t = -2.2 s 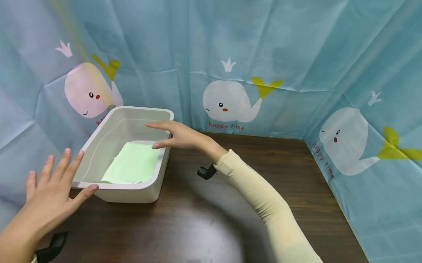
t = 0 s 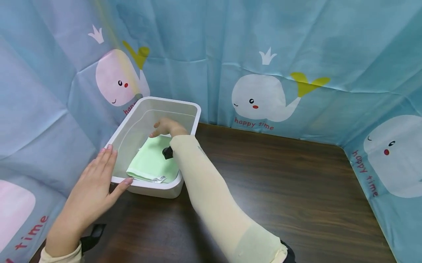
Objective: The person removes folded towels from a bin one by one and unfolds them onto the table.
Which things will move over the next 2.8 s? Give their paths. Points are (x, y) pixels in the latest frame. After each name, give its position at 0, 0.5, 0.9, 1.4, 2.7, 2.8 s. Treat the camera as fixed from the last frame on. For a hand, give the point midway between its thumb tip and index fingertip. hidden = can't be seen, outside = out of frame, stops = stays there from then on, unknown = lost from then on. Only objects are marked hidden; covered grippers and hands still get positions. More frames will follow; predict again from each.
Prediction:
right hand: (145, 131) (152, 138) (154, 140) (144, 139) (139, 129) (137, 128)

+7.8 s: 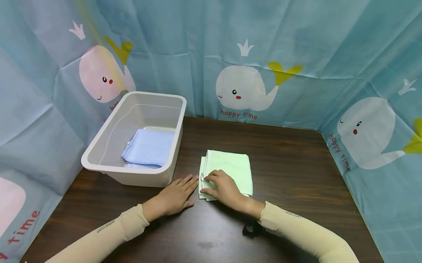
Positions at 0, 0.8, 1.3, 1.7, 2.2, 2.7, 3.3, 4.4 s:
light green towel: (228, 173) (228, 174) (228, 173) (228, 173) (228, 173) (231, 177) (243, 177) (238, 177)
left hand: (192, 194) (194, 193) (194, 194) (194, 194) (198, 196) (201, 197) (199, 195) (191, 194)
right hand: (198, 187) (201, 184) (199, 186) (200, 186) (209, 178) (243, 166) (282, 171) (285, 200)

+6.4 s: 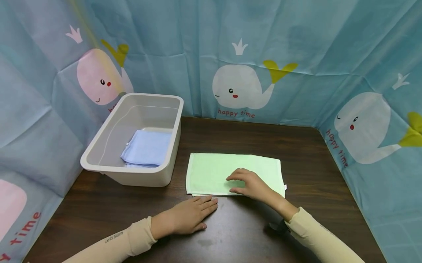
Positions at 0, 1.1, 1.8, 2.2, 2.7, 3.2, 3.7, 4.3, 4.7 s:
light green towel: (235, 173) (235, 172) (235, 173) (235, 174) (232, 170) (229, 166) (226, 164) stops
right hand: (224, 187) (205, 184) (206, 176) (209, 164) (210, 143) (206, 130) (206, 127) (208, 130) (213, 125)

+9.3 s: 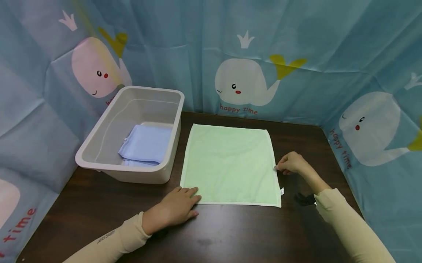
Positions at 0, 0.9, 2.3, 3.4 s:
left hand: (195, 208) (194, 208) (197, 206) (144, 164)
right hand: (274, 168) (276, 188) (272, 179) (202, 120)

